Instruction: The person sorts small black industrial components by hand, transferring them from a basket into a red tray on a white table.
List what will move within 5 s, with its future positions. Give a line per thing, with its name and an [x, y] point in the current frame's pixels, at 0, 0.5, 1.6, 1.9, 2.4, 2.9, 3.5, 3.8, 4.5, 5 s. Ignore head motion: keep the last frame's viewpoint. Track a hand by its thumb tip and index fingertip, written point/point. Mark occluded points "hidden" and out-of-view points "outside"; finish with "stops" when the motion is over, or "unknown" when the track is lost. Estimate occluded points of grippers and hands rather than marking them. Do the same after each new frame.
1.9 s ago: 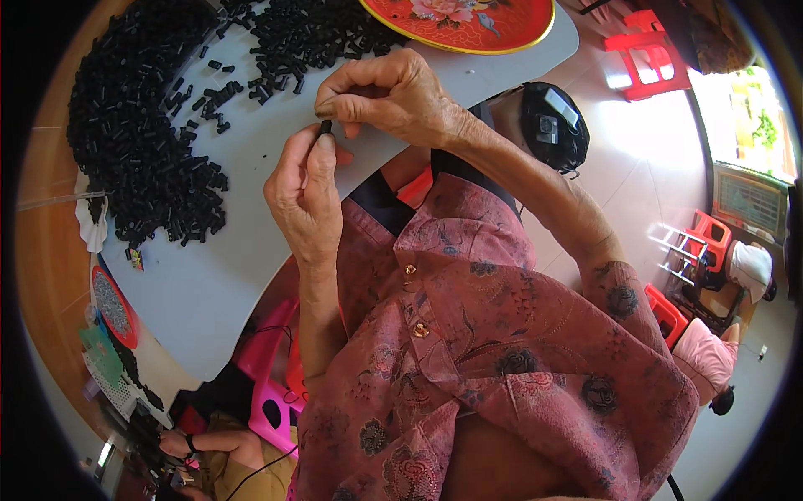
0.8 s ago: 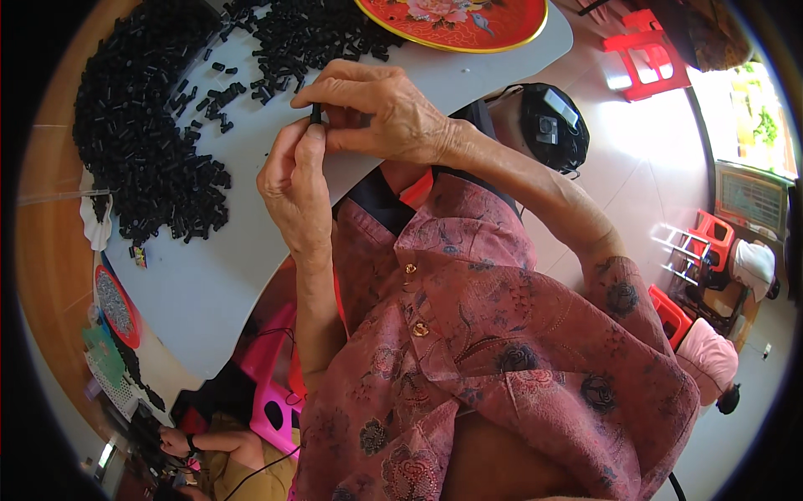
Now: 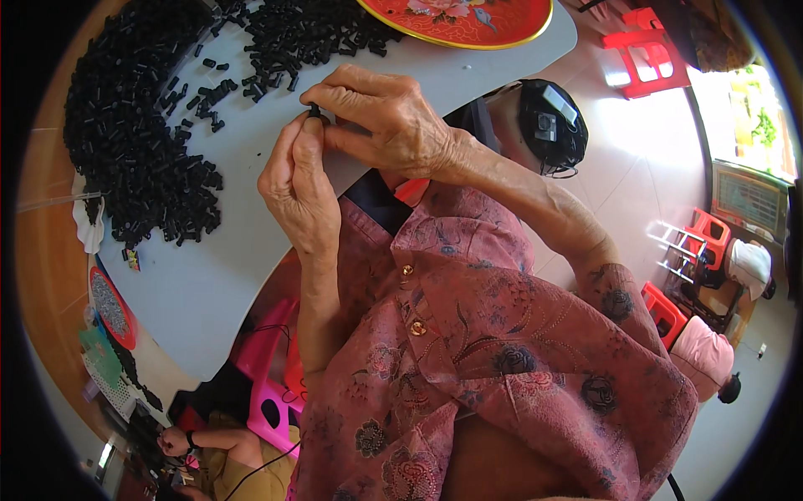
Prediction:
black plastic tube: hidden hidden hidden hidden [291, 85] [293, 120] [299, 113] [294, 116] [285, 125] [287, 126]
left hand: [306, 122]/[311, 113] [301, 126]/[312, 116] [318, 131]/[343, 131] [330, 131]/[351, 129] [298, 127]/[272, 104] [314, 119]/[296, 103] [293, 118]/[298, 108] [298, 123]/[287, 111] [285, 130]/[285, 122] [289, 131]/[283, 119]
right hand: [327, 134]/[310, 99] [332, 137]/[313, 104] outside [230, 50]/[222, 44] [280, 69]/[281, 76] [303, 107]/[300, 116] [298, 99]/[300, 110] [303, 109]/[309, 115] outside outside

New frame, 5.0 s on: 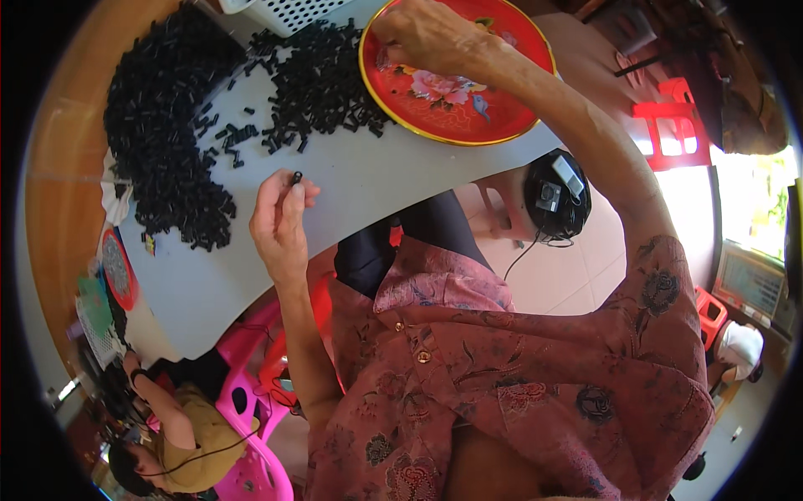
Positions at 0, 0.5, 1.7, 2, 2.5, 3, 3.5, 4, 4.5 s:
black plastic tube: [295, 179] [303, 171] [317, 175] [320, 171] [307, 190] [309, 191] [296, 189] [316, 177] [318, 179]
small black plastic plug: hidden hidden hidden hidden hidden hidden [304, 160] [316, 171] [318, 175]
left hand: [295, 185]/[293, 171] [301, 180]/[308, 167] [311, 180]/[325, 163] [317, 179]/[327, 164] [308, 198]/[311, 186] [308, 198]/[309, 186] [297, 197]/[301, 181] [310, 188]/[320, 173] [314, 187]/[326, 172]
right hand: [390, 47]/[394, 34] [323, 145]/[316, 142] [316, 168]/[320, 166] [306, 149]/[320, 155] [294, 119]/[289, 112] [278, 117]/[271, 111] [297, 153]/[296, 147] [314, 164]/[308, 158] [318, 170]/[312, 162]

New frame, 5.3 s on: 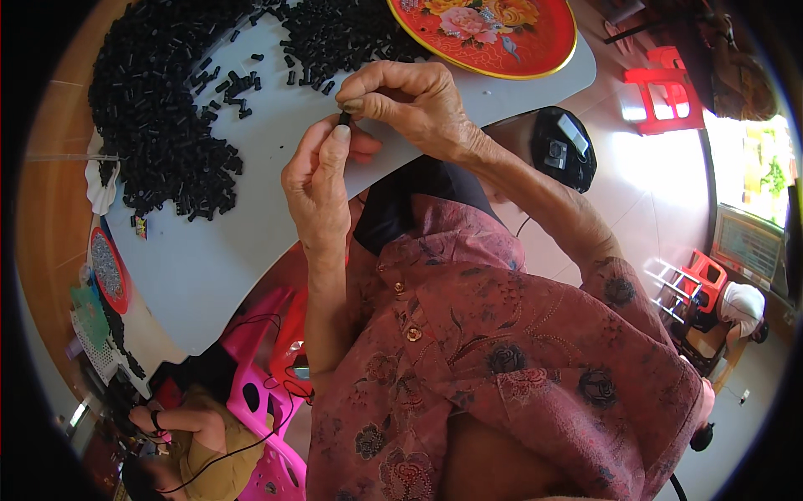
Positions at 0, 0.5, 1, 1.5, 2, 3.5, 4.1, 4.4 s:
small black plastic plug: [346, 113] [345, 116] [335, 99] [338, 104] [343, 114] hidden hidden hidden
small black plastic plug: hidden hidden hidden hidden hidden hidden [353, 103] [372, 102]
small black plastic plug: hidden hidden hidden hidden hidden hidden [324, 91] [311, 112]
left hand: [339, 127]/[352, 115] [336, 125]/[350, 114] [328, 123]/[330, 108] [332, 122]/[341, 116] [329, 121]/[341, 118] outside [299, 116]/[308, 110] [302, 115]/[309, 108]
right hand: [353, 106]/[341, 98] [351, 108]/[339, 103] [347, 126]/[320, 86] [347, 139]/[325, 97] [349, 136]/[340, 103] [353, 122]/[342, 96] [318, 72]/[307, 66] [321, 63]/[320, 57]

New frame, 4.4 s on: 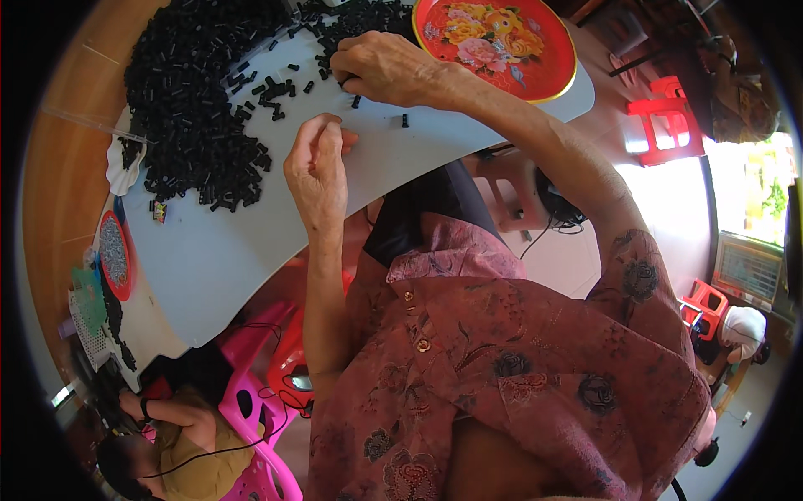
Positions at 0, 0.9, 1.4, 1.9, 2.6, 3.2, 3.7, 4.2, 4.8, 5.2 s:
small black plastic piece: [341, 84] [339, 86] [299, 102] hidden hidden hidden hidden hidden hidden hidden
black plastic tube: hidden hidden hidden hidden hidden hidden hidden hidden [348, 138] [364, 130]
left hand: [333, 123]/[338, 120] [335, 92]/[342, 90] [282, 115]/[302, 111] [116, 153]/[124, 151] [335, 169]/[342, 163] [357, 96]/[364, 98] [336, 156]/[341, 153] [338, 161]/[343, 157] [343, 147]/[334, 126] [363, 139]/[354, 120]
right hand: [350, 81]/[350, 75] [343, 75]/[336, 81] [379, 128]/[368, 129] [395, 142]/[385, 142] [410, 141]/[404, 131] [384, 105]/[379, 95] [337, 95]/[328, 88] [276, 74]/[275, 69] [345, 118]/[343, 129] [359, 113]/[356, 129]

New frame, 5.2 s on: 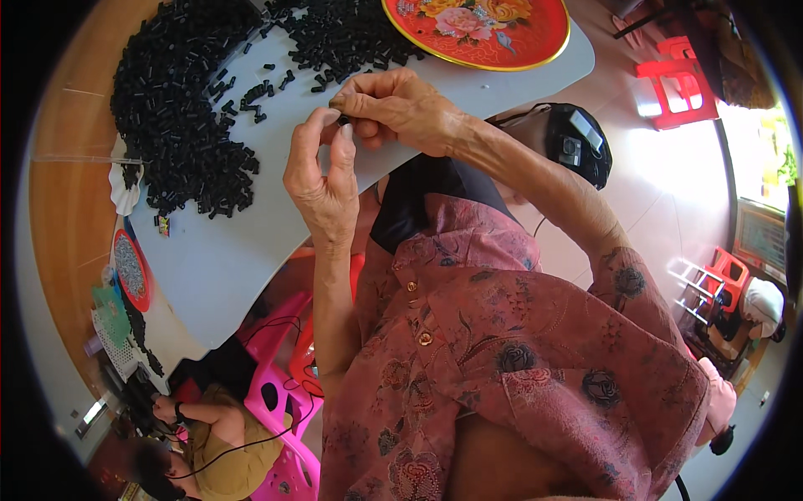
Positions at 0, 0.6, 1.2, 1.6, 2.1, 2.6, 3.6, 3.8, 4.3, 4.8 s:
black plastic tube: [344, 119] [324, 132] [331, 127] [331, 128] [335, 127] [337, 127] [343, 127] [346, 125] [342, 129] [328, 128]
small metal spring: hidden hidden hidden hidden hidden [417, 13] [347, 118] [349, 118] hidden hidden
left hand: [343, 129]/[331, 111] [329, 135]/[314, 116] [331, 135]/[336, 130] stops
right hand: [335, 102]/[336, 118] [328, 120]/[329, 125] [402, 29]/[396, 23] [431, 6]/[432, 1] [419, 2]/outside [428, 7]/[424, 4] [361, 114]/[353, 111] [362, 115]/[349, 112] [350, 118]/[344, 116] [332, 86]/[332, 81]

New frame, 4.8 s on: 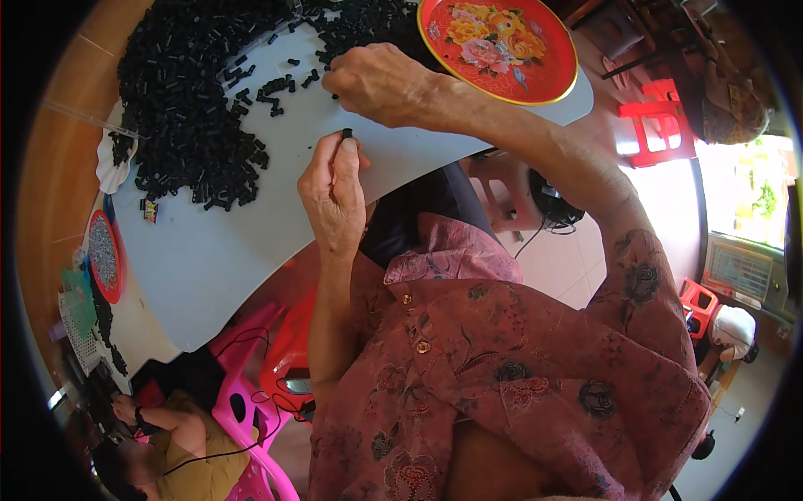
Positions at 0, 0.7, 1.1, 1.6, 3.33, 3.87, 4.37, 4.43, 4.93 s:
small black plastic plug: [335, 96] [359, 130] [359, 131] [360, 133] hidden hidden hidden hidden hidden
right hand: [350, 95]/[350, 90] [367, 129]/[356, 122] [367, 125]/[358, 122] [368, 131]/[359, 129] [383, 86]/[370, 61] [300, 41]/[291, 33] [311, 60]/[309, 58] [302, 64]/[296, 61] [256, 84]/[254, 79]

